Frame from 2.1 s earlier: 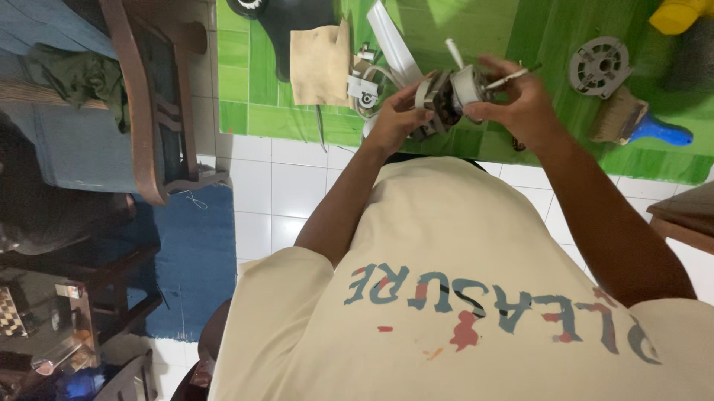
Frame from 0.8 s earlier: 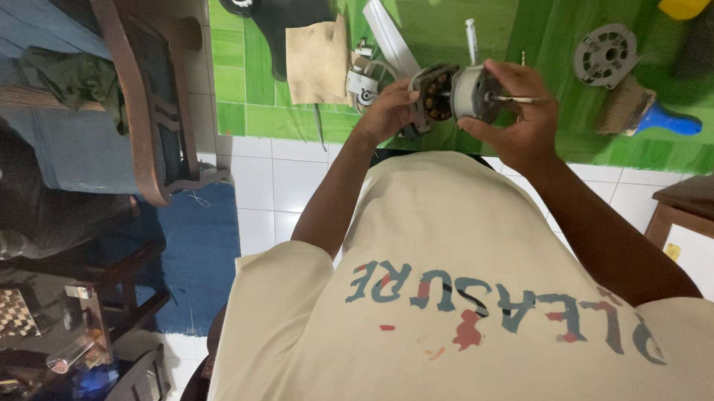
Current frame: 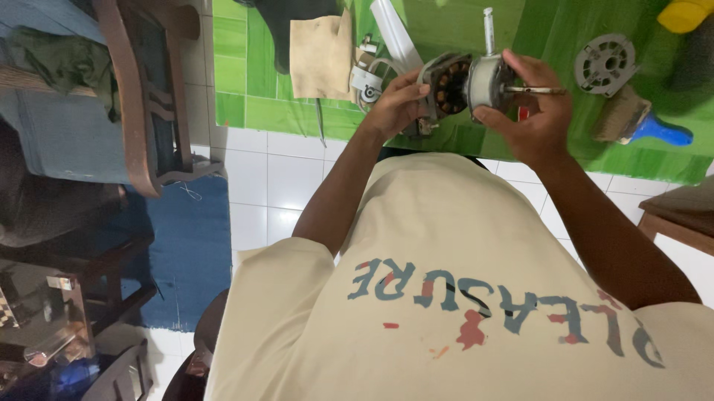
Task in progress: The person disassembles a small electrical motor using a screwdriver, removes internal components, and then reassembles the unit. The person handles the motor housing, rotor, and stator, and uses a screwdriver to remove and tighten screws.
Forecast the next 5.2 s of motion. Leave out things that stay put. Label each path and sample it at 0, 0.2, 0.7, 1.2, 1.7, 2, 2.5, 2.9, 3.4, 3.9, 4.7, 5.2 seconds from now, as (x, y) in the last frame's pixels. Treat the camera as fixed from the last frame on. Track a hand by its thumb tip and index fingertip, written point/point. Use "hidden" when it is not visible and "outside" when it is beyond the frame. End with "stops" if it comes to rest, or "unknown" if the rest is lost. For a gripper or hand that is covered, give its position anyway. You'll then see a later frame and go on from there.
silver motor cover with rotor shaft: (489, 87) (488, 87) (466, 95) (470, 91) (479, 82) (476, 84) (467, 68) (485, 57) (530, 39) (507, 49) (522, 42) (521, 55)
motor stator housing with wires: (446, 87) (447, 86) (441, 86) (446, 85) (452, 81) (450, 86) (451, 83) (482, 64) (515, 52) (504, 60) (515, 60) (515, 71)
black and white gearbox with capacitor: hidden hidden (434, 130) (434, 130) (434, 130) (434, 130) (434, 130) (434, 130) (483, 84) (495, 76) (552, 93) (587, 77)
left hand: (424, 88)/(441, 68) (423, 87)/(443, 71) (431, 94)/(448, 64) (439, 99)/(454, 57) (459, 110)/(448, 50) (462, 111)/(459, 46) (454, 78)/(442, 51) (464, 77)/(446, 49) (467, 118)/(454, 112) (483, 110)/(453, 98) (514, 133)/(492, 119) (521, 125)/(519, 94)
right hand: (478, 111)/(505, 57) (478, 112)/(505, 58) (452, 127)/(481, 66) (458, 134)/(486, 63) (476, 114)/(491, 60) (479, 118)/(485, 68) (458, 110)/(487, 70) (478, 84)/(509, 49) (505, 75)/(548, 28) (511, 83)/(515, 57) (518, 82)/(535, 34) (516, 91)/(533, 46)

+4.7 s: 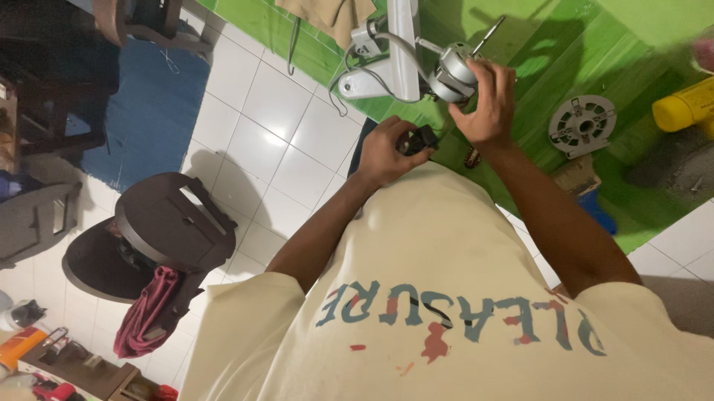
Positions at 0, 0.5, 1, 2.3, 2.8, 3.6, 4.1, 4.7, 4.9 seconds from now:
silver motor cover with rotor shaft: (461, 65) (459, 77) (463, 75) (461, 67) (441, 60) (404, 68) (365, 64) (361, 68) (360, 68)
motor stator housing with wires: (451, 81) (450, 91) (451, 88) (449, 79) (435, 68) (427, 72) (383, 71) (379, 72) (377, 73)
black and white gearbox with capacitor: (418, 140) (437, 139) (425, 136) (552, 76) (531, 98) (529, 110) (388, 142) (371, 156) (394, 149)
left hand: (429, 154)/(415, 133) (436, 148)/(441, 117) (429, 131)/(421, 114) (481, 39)/(437, 65) (455, 56)/(419, 40) (427, 84)/(411, 39) (385, 90)/(364, 49) (381, 88)/(359, 49) (378, 87)/(355, 49)
right hand: (451, 103)/(471, 62) (448, 111)/(469, 73) (446, 108)/(476, 67) (525, 89)/(534, 77) (503, 106)/(507, 90) (507, 109)/(516, 73) (437, 120)/(460, 99) (454, 106)/(473, 97) (477, 99)/(472, 103)

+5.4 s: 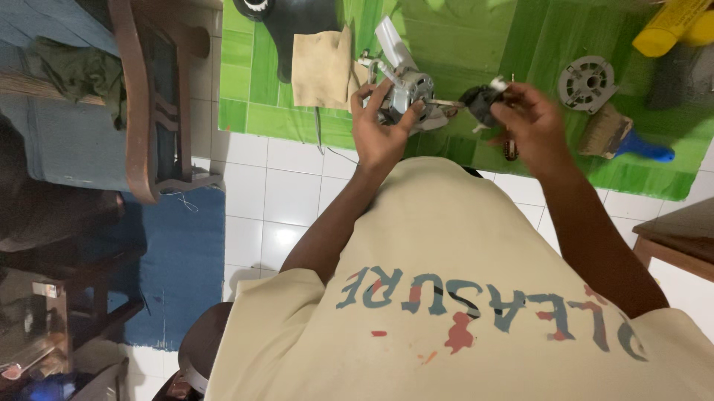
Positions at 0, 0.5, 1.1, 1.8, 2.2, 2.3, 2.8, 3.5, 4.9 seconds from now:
silver motor cover with rotor shaft: (396, 95) (393, 85) (398, 94) (400, 96) (397, 96) (398, 95) (405, 102) (403, 107) (398, 57)
motor stator housing with wires: (412, 96) (410, 88) (415, 97) (412, 97) (410, 97) (412, 95) (409, 98) (403, 104) (413, 61)
black and white gearbox with capacitor: (484, 105) (467, 121) (462, 119) (465, 117) (462, 119) (463, 120) (452, 117) (445, 122) (464, 115)
left hand: (419, 107)/(391, 80) (416, 103)/(392, 73) (421, 110)/(399, 81) (427, 110)/(408, 80) (426, 110)/(406, 79) (426, 109)/(406, 80) (402, 99)/(387, 83) (382, 101)/(394, 92) (426, 81)/(375, 40)
right hand: (495, 110)/(495, 92) (481, 127)/(504, 59) (475, 127)/(468, 75) (481, 120)/(480, 88) (470, 133)/(478, 99) (465, 137)/(479, 101) (473, 115)/(471, 109) (460, 113)/(468, 110) (468, 121)/(487, 121)

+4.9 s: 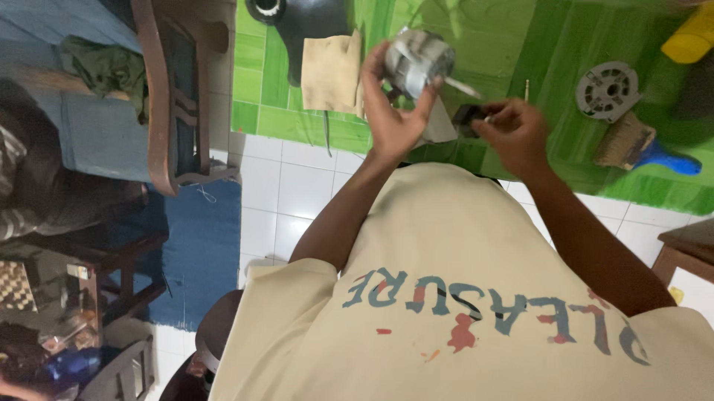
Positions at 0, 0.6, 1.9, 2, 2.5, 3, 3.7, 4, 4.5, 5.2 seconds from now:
silver motor cover with rotor shaft: (406, 60) (430, 70) (533, 66) (536, 59) (552, 46) (548, 41) (558, 31) (565, 27) stops
motor stator housing with wires: (421, 65) (445, 73) (535, 60) (537, 53) (553, 41) (552, 35) (561, 23) (568, 20) stops
black and white gearbox with capacitor: (471, 118) hidden outside outside outside (449, 2) (444, 14) outside outside outside
left hand: (433, 84)/(383, 44) (460, 86)/(426, 61) (547, 88)/(512, 75) (557, 75)/(510, 74) (558, 43)/(521, 56) (572, 22)/(532, 41) (572, 15)/(532, 40) (580, 17)/(534, 40) (580, 23)/(539, 44) (576, 24)/(540, 44)
right hand: (476, 124)/(494, 124) (512, 97)/(516, 81) (555, 48)/(548, 61) (563, 42)/(554, 51) (580, 26)/(569, 17) (447, 33)/(447, 2) (477, 25)/(447, 14) (508, 6)/outside outside outside

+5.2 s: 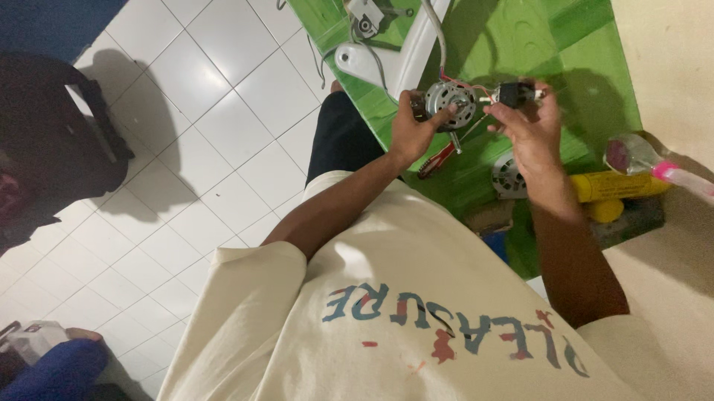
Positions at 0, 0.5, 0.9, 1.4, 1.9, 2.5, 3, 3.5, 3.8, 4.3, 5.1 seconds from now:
black and white gearbox with capacitor: (513, 97) (510, 93) (505, 95) (492, 99) (485, 97) (473, 117) (476, 119) (488, 105) (474, 108) (467, 108) (484, 95)
right hand: (499, 107)/(515, 86) (475, 112)/(527, 80) (485, 112)/(514, 93) (487, 115)/(511, 93) (482, 117)/(502, 87) (461, 139)/(473, 123) (461, 139)/(480, 122) (477, 125)/(497, 103) (469, 128)/(479, 102) (464, 129)/(488, 78) (492, 105)/(491, 86)

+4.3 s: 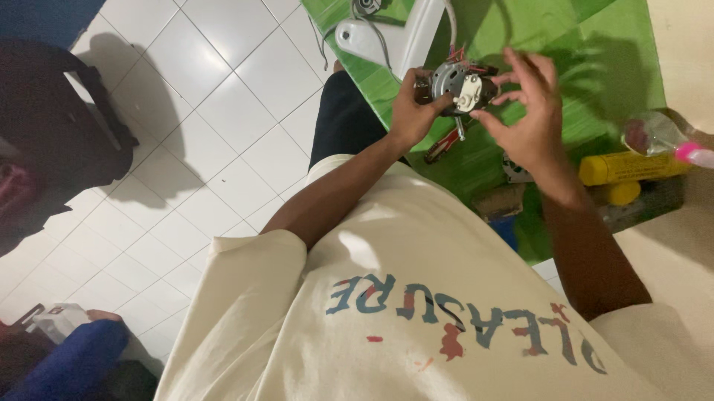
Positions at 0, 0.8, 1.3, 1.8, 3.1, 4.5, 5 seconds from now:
silver motor cover with rotor shaft: (444, 86) (449, 88) (448, 88) (451, 96) (440, 117) (436, 103) (435, 102)
motor stator housing with wires: (453, 85) (457, 85) (456, 86) (459, 93) (445, 114) (440, 102) (439, 101)
black and white gearbox with capacitor: (473, 91) (501, 75) (477, 89) (471, 93) (455, 112) (441, 115) (439, 114)
left hand: (448, 99)/(431, 80) (457, 92)/(436, 80) (445, 97)/(439, 77) (443, 90)/(428, 89) (429, 107)/(422, 100) (432, 94)/(434, 75) (428, 90)/(436, 76)
right hand: (472, 114)/(498, 58) (502, 89)/(501, 67) (464, 115)/(485, 59) (455, 116)/(497, 79) (445, 116)/(471, 112) (460, 131)/(438, 88) (453, 132)/(439, 82)

